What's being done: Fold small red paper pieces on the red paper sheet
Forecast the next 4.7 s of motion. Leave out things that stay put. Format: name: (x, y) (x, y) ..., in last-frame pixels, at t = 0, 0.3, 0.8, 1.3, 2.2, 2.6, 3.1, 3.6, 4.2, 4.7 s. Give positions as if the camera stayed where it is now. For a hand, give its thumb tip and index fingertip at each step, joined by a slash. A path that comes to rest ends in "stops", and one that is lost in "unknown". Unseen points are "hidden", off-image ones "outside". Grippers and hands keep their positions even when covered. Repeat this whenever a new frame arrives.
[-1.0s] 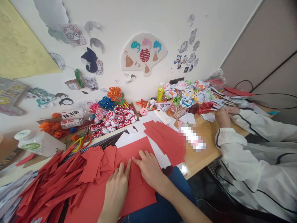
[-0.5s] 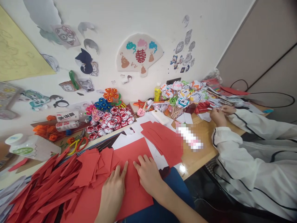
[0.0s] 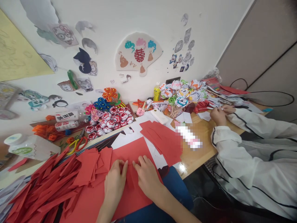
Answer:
small red paper piece folded into a strip: (132, 176) (131, 179) (128, 183) (126, 165) (129, 179) (129, 179) (130, 178) (130, 178) (131, 178) (134, 178)
left hand: (126, 162)/(125, 165) (128, 164)/(127, 168) (127, 170)/(128, 174) (117, 168)/(118, 172) (120, 171)/(121, 176) (121, 174)/(125, 167) (121, 175)/(126, 165) (120, 177)/(126, 165) (120, 178)/(126, 166) (122, 178)/(129, 164)
right hand: (140, 172)/(133, 161) (134, 163)/(133, 159) (130, 167)/(131, 169) (135, 169)/(141, 173) (131, 167)/(131, 171) (133, 165)/(129, 165) (133, 166)/(129, 163) (134, 166)/(129, 163) (137, 168)/(129, 163) (141, 170)/(132, 164)

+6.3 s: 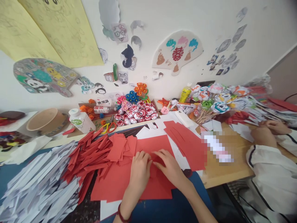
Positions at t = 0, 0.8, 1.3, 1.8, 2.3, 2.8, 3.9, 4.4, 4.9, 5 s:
left hand: (149, 159)/(151, 162) (143, 159)/(146, 158) (146, 157)/(148, 156) (143, 156)/(149, 154) (143, 163)/(149, 158) (143, 165)/(151, 159) (143, 164)/(148, 159) (140, 164)/(148, 156) (141, 164)/(147, 154) (140, 164)/(147, 154)
right hand: (155, 161)/(152, 155) (159, 161)/(157, 158) (157, 157)/(155, 155) (157, 154)/(154, 156) (158, 157)/(157, 159) (158, 156)/(156, 157) (161, 164)/(152, 157) (168, 162)/(157, 151) (171, 162)/(160, 148) (170, 161)/(158, 148)

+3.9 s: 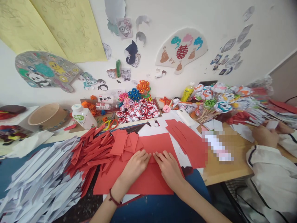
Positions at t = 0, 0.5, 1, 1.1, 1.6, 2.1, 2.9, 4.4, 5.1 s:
left hand: (145, 160)/(150, 156) (142, 161)/(150, 153) (143, 160)/(149, 151) (142, 160)/(149, 151) (145, 160)/(148, 152) (146, 159)/(148, 155) (146, 160)/(147, 161) (138, 167)/(147, 160) (149, 156)/(148, 156)
right hand: (163, 161)/(153, 154) (170, 160)/(159, 148) (172, 159)/(162, 145) (172, 159)/(160, 145) (168, 154)/(159, 144) (160, 156)/(160, 156) (162, 157)/(160, 160) (162, 155)/(162, 155) (160, 155)/(159, 154)

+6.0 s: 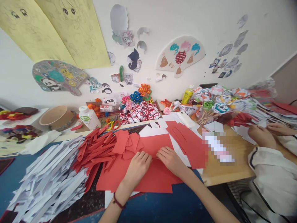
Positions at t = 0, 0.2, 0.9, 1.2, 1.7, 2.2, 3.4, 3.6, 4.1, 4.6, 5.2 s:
small red paper rectangle: (121, 142) (121, 142) (121, 142) (122, 140) (123, 145) (149, 161) (156, 159) (156, 160) (152, 161) (154, 167) (154, 168)
left hand: (148, 160)/(150, 163) (149, 163)/(149, 169) (119, 151)/(118, 142) (118, 152)/(122, 149) (121, 151)/(125, 144) (140, 167)/(145, 165) (148, 168)/(155, 158) (147, 173)/(154, 162) (147, 177)/(154, 166) stops
right hand: (159, 156)/(157, 158) (158, 159)/(155, 164) (153, 159)/(150, 161) (154, 162)/(151, 165) (157, 159)/(153, 153) (161, 163)/(159, 162) (162, 153)/(161, 159) (162, 154)/(160, 160) (164, 162)/(159, 157) (164, 178)/(157, 166) (164, 178)/(155, 167)

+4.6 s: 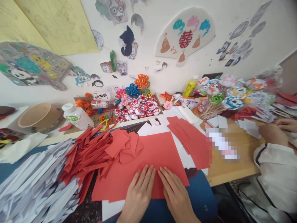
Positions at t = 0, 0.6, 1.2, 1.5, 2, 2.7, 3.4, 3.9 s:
small red paper rectangle: (156, 173) (156, 174) (152, 175) (146, 174) (147, 174) (155, 161) (156, 162) (155, 169)
left hand: (149, 185)/(155, 171) (149, 184)/(156, 171) (142, 181)/(147, 169) (138, 180)/(143, 169) (139, 180)/(145, 168) (150, 169)/(154, 165) (154, 161)/(157, 158) (150, 157)/(149, 163)
right hand: (168, 185)/(159, 173) (167, 185)/(157, 173) (165, 185)/(156, 171) (164, 183)/(152, 169) (166, 182)/(152, 169) (173, 164)/(165, 155) (158, 159)/(153, 157) (158, 160)/(164, 170)

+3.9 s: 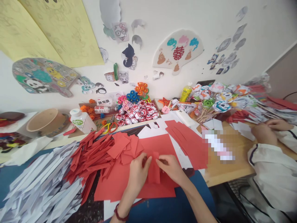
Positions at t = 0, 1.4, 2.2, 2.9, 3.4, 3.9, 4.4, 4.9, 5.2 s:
small red paper rectangle: (154, 168) (153, 172) (153, 172) (153, 172) (153, 172) (153, 173) (153, 174) (153, 172) (151, 157)
left hand: (149, 157)/(149, 163) (147, 163)/(151, 157) (147, 164)/(152, 159) (147, 165)/(152, 157) (145, 166)/(153, 157) (142, 166)/(152, 157) (139, 169)/(146, 163) (152, 159)/(154, 165) (144, 158)/(140, 148)
right hand: (157, 159)/(162, 168) (158, 161)/(153, 157) (156, 163)/(151, 161) (158, 163)/(152, 159) (159, 163)/(152, 157) (161, 168)/(156, 162) (161, 168)/(156, 163) (159, 162)/(157, 160) (162, 156)/(161, 160)

